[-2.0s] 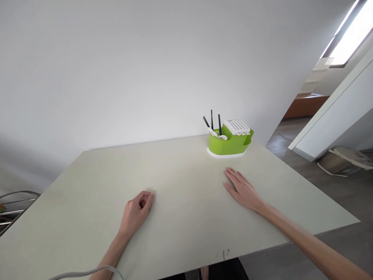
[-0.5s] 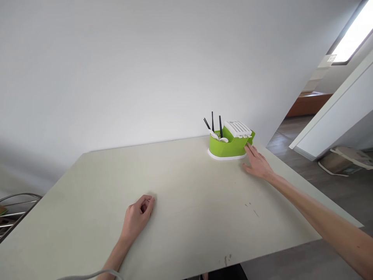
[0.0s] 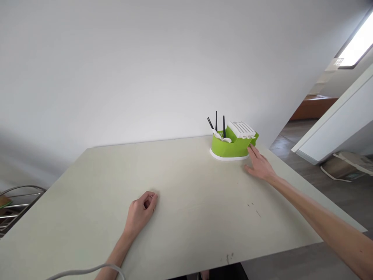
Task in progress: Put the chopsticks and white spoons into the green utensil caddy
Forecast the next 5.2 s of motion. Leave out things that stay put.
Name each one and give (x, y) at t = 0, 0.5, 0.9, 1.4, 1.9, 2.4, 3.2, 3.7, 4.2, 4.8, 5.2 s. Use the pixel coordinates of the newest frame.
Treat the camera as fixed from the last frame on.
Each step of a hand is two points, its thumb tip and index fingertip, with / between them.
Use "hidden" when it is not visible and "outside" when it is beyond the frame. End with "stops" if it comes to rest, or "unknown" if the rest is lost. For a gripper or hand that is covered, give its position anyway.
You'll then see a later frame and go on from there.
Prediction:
green utensil caddy: (233, 144) (230, 147) (218, 151) (198, 162) (187, 170) (186, 175) stops
bunch of black chopsticks: (216, 125) (212, 127) (200, 131) (178, 145) (162, 155) (158, 158) (166, 149) (146, 148) (126, 169) (82, 216) (108, 194)
left hand: (157, 195)/(155, 202) (157, 197)/(155, 204) (157, 198)/(156, 205) (158, 198)/(156, 205) (157, 197)/(156, 204) (139, 178)/(141, 182) (177, 137)/(171, 141) (126, 121)/(128, 127) unknown
right hand: (245, 164)/(247, 145) (240, 167)/(244, 148) (229, 173)/(233, 153) (212, 185)/(213, 165) (202, 196)/(200, 175) (215, 208)/(214, 186) (228, 209)/(222, 197) (227, 210)/(220, 203) (228, 211)/(221, 206) (229, 213)/(223, 208) (230, 214)/(224, 210)

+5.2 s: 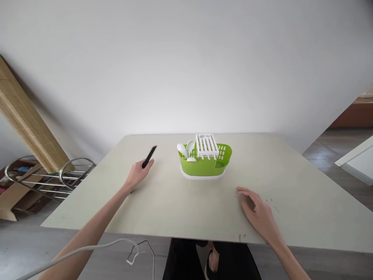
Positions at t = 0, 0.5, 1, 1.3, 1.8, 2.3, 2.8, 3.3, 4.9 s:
bunch of black chopsticks: (145, 163) (118, 188) (121, 182) (121, 184) (122, 188) stops
white spoon: (191, 159) (191, 159) (191, 159) (191, 159) (191, 159) hidden hidden hidden (155, 143)
white spoon: (182, 150) (182, 150) (182, 150) (182, 150) (182, 150) hidden hidden hidden (140, 123)
white spoon: (190, 148) (190, 148) (190, 148) (190, 148) (190, 148) hidden hidden hidden (145, 123)
left hand: (153, 164)/(143, 171) (135, 178)/(131, 172) (127, 185)/(126, 174) (128, 185)/(126, 176) (150, 174)/(146, 160) (194, 146)/(193, 137) (194, 139)/(191, 142) (192, 137)/(188, 140) (142, 130)/(144, 128)

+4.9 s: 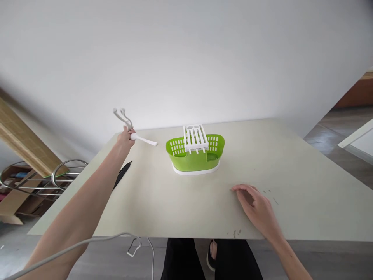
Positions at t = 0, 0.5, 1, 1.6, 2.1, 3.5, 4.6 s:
white spoon: (142, 139) (126, 168) (123, 171) (126, 166) (126, 166) (126, 166) (144, 153)
white spoon: (121, 119) (134, 148) (139, 155) (149, 161) stops
white spoon: (126, 118) (136, 149) (142, 156) (156, 148) stops
left hand: (128, 126)/(129, 124) (133, 142)/(131, 149) (138, 148)/(134, 155) (127, 137)/(127, 142) (146, 110)/(143, 107) (160, 150)/(148, 146) (140, 154)/(139, 154)

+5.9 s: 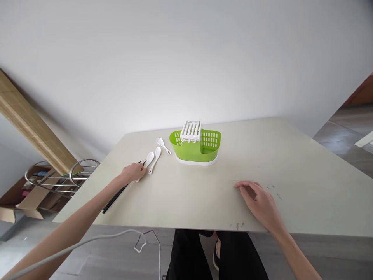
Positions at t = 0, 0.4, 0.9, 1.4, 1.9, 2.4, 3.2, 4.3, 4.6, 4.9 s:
green utensil caddy: (195, 146) (195, 146) (195, 146) (195, 146) (195, 146) (195, 146) (194, 147) (143, 140) stops
white spoon: (147, 163) (143, 159) (145, 166) (145, 166) (141, 174) (133, 173) stops
white spoon: (156, 159) (156, 159) (156, 161) (156, 164) (146, 179) (143, 170) (137, 176) stops
white spoon: (163, 145) (163, 145) (163, 145) (162, 158) (156, 165) (155, 160) (148, 173) stops
left hand: (147, 170)/(142, 177) (143, 165)/(140, 169) (170, 145)/(157, 145) (162, 169)/(156, 160) (145, 190)/(146, 175) (158, 173)/(156, 162) (189, 153)/(186, 132) (162, 155)/(160, 139) (189, 183)/(188, 169) (183, 191)/(186, 175)

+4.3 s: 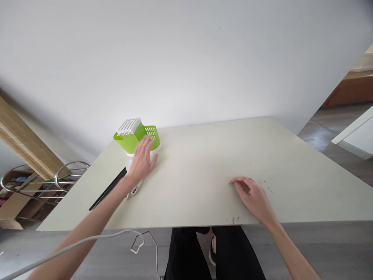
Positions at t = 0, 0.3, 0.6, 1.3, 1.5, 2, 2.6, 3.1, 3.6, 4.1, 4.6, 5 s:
green utensil caddy: (137, 140) (138, 139) (138, 139) (138, 139) (138, 139) (138, 139) (138, 139) (138, 139) (138, 139) (141, 138) stops
left hand: (158, 154)/(155, 139) (185, 182)/(184, 168) (179, 190)/(182, 174) (176, 195)/(179, 178) (175, 194)/(179, 178) unknown

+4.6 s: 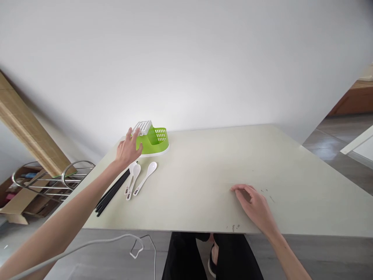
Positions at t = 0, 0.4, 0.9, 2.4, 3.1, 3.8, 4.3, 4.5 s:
bunch of black chopsticks: (115, 188) (114, 190) (111, 190) (179, 180) (182, 186) stops
white spoon: (131, 177) (131, 177) (131, 177) (131, 177) (131, 177) (132, 171) (146, 171) (150, 170)
white spoon: (135, 179) (135, 179) (135, 179) (135, 179) (135, 179) (135, 176) (146, 173) (150, 172)
left hand: (142, 144)/(139, 129) (123, 185)/(117, 182) (111, 197)/(110, 193) (175, 189)/(176, 181) unknown

